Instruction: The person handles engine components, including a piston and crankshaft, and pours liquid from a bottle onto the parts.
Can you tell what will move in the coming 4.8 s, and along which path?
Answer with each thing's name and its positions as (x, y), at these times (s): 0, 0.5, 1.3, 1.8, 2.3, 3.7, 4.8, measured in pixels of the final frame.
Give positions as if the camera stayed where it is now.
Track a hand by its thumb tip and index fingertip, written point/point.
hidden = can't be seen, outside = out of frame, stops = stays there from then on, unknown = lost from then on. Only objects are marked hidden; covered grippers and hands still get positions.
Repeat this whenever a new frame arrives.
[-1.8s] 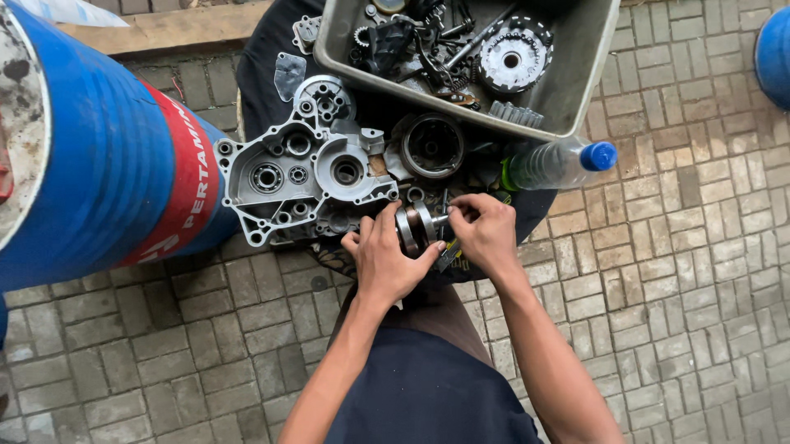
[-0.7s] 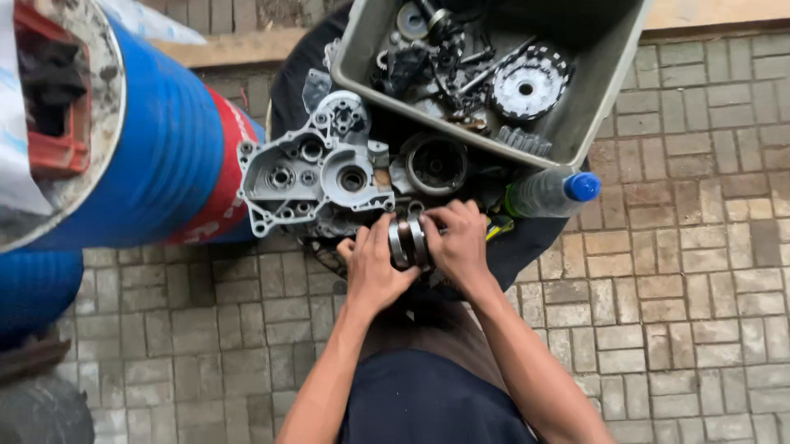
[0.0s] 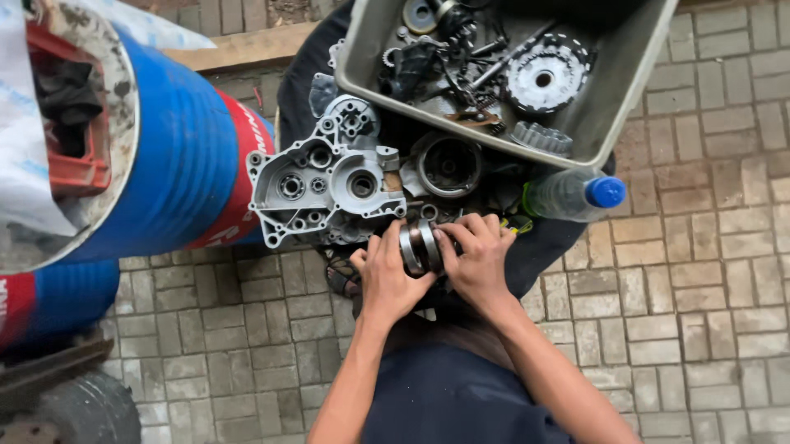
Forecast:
right hand: (437, 234)/(439, 232) (462, 239)/(463, 239) (436, 237)/(432, 231) (438, 239)/(434, 233) (434, 232)/(432, 226) (435, 229)/(432, 226) (443, 220)/(445, 217)

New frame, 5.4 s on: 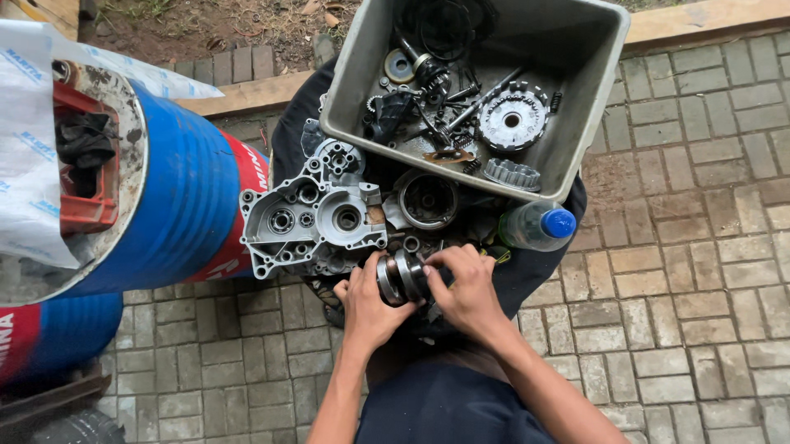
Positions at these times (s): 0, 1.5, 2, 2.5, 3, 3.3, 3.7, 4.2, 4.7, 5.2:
steel crankshaft with connecting rod: (401, 277) (401, 276) (401, 276) (403, 278) (402, 278) (400, 278) (390, 284) (413, 282) (412, 294) (375, 309)
left hand: (418, 306)/(384, 252) (419, 300)/(385, 252) (418, 301)/(384, 253) (418, 302)/(386, 253) (418, 302)/(383, 253) (419, 301)/(382, 254) (414, 312)/(372, 260) (442, 315)/(396, 258) (401, 318)/(396, 265) (376, 311)/(377, 275)
right hand: (427, 273)/(425, 266) (428, 283)/(423, 281) (426, 282)/(424, 279) (435, 291)/(433, 290) (433, 292)/(432, 290) (431, 294)/(432, 293) (434, 298)/(432, 294) (450, 280)/(431, 267) (451, 280)/(427, 269) (404, 280)/(387, 271)

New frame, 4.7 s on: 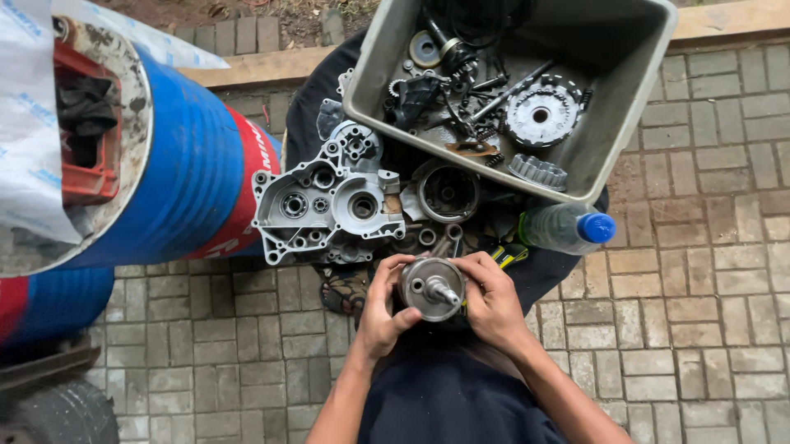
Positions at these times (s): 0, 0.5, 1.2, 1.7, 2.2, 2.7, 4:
steel crankshaft with connecting rod: (431, 289) (394, 303) (401, 273) (403, 271) (397, 270) (391, 273) (403, 279)
small piece of sandpaper: hidden hidden (415, 277) (423, 290) (419, 277) (406, 263) (418, 268)
left hand: (424, 315)/(416, 259) (402, 307)/(399, 268) (399, 264)/(407, 245) (402, 263)/(409, 245) (400, 262)/(392, 235) (408, 275)/(397, 247) (410, 272)/(395, 247)
right hand: (469, 276)/(446, 263) (423, 274)/(406, 264) (420, 299)/(415, 286) (425, 310)/(422, 280) (435, 313)/(426, 270) (428, 295)/(411, 256) (450, 315)/(424, 256)

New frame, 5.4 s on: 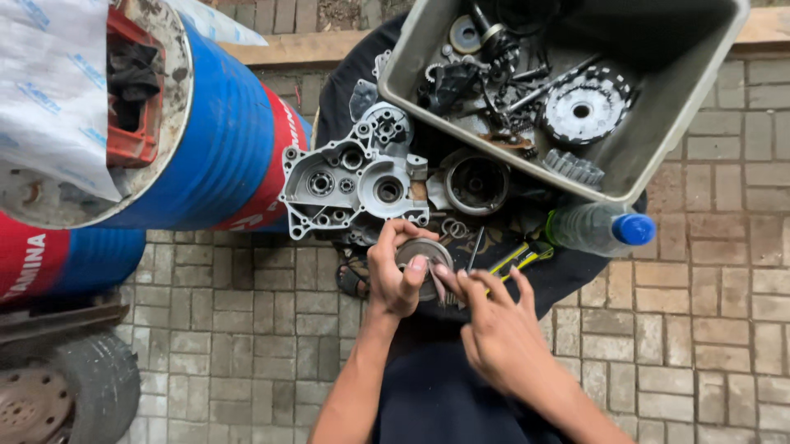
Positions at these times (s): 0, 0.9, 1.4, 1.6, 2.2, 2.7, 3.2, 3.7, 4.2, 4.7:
steel crankshaft with connecting rod: (423, 266) (423, 262) (428, 263) (424, 263) (426, 265) (426, 264) (413, 261) (420, 263) (405, 262) (409, 264)
small piece of sandpaper: (438, 282) (435, 284) (440, 251) (437, 289) (439, 288) (440, 253) (424, 282) (427, 250) (459, 272) (456, 263)
left hand: (425, 259)/(417, 237) (426, 253)/(417, 234) (440, 258)/(426, 235) (430, 259)/(422, 235) (435, 261)/(424, 234) (433, 258)/(425, 235) (409, 257)/(409, 234) (423, 262)/(417, 236) (390, 251)/(395, 232) (398, 255)/(400, 237)
right hand: (473, 328)/(457, 274) (437, 272)/(459, 284) (444, 244)/(467, 259) (441, 275)/(465, 290) (444, 275)/(464, 290) (445, 245)/(466, 266) (431, 272)/(456, 291) (434, 245)/(460, 267) (464, 257)/(487, 286) (465, 260)/(476, 277)

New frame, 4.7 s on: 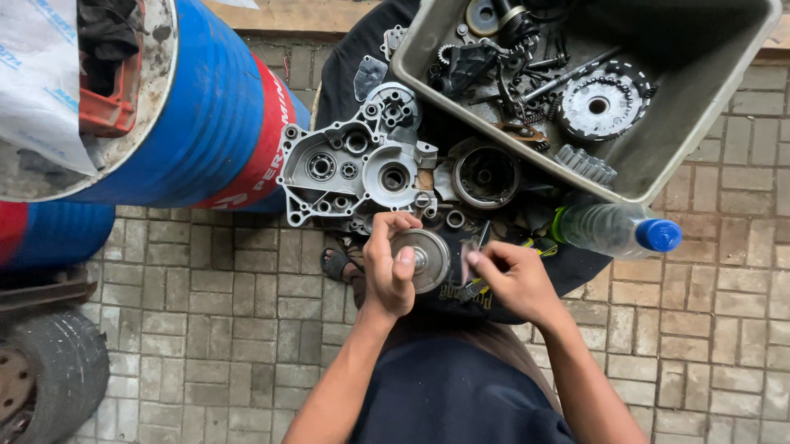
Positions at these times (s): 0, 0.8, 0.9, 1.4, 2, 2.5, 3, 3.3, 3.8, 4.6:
steel crankshaft with connecting rod: (418, 260) (441, 262) (445, 265) (443, 263) (443, 259) (444, 258) stops
plastic bottle with blue cap: (614, 229) (614, 229) (614, 229) (614, 229) (556, 274) (540, 286) (545, 282) stops
small piece of sandpaper: (467, 261) (466, 262) (465, 252) (476, 275) stops
left hand: (410, 251)/(409, 232) (451, 257)/(434, 228) (453, 261)/(436, 229) (453, 255)/(437, 219) (454, 248)/(450, 207) (456, 247)/(456, 213) (459, 253)/(456, 218) stops
right hand: (472, 257)/(482, 275) (458, 258)/(460, 257) (457, 245)/(463, 256) (558, 258)/(589, 263) (562, 304)/(564, 247) (567, 313)/(555, 268) (572, 310)/(562, 262) (582, 308)/(567, 264) (581, 300)/(565, 251) (584, 301)/(565, 253)

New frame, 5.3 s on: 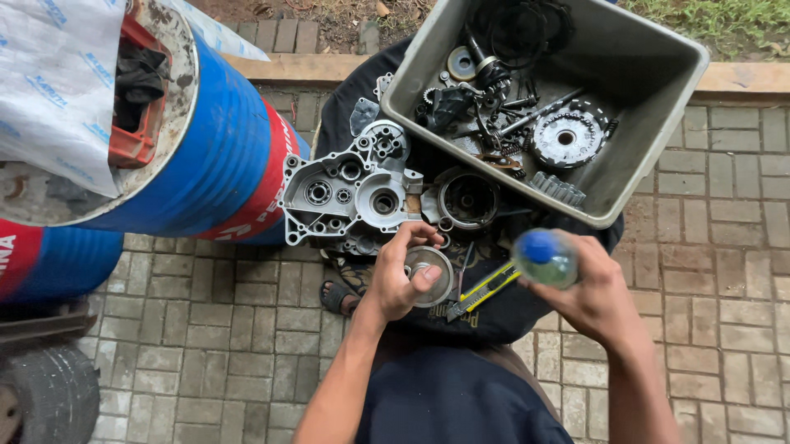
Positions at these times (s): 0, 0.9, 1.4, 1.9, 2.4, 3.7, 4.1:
plastic bottle with blue cap: (546, 258) (572, 242) stops
small piece of sandpaper: (456, 284) (456, 284) (455, 285) (466, 265) (428, 253) (425, 253) (437, 262)
left hand: (439, 273)/(435, 234) (432, 276)/(428, 239) (432, 271)/(428, 239) (436, 271)/(429, 239) (436, 270)/(426, 244) (431, 268)/(414, 250) (433, 269)/(415, 249)
right hand: (525, 282)/(544, 234) (532, 257)/(575, 236) (452, 293)/(474, 290) (475, 275)/(478, 251) (437, 264)/(448, 264) (436, 267)/(445, 270) (438, 273)/(448, 280)

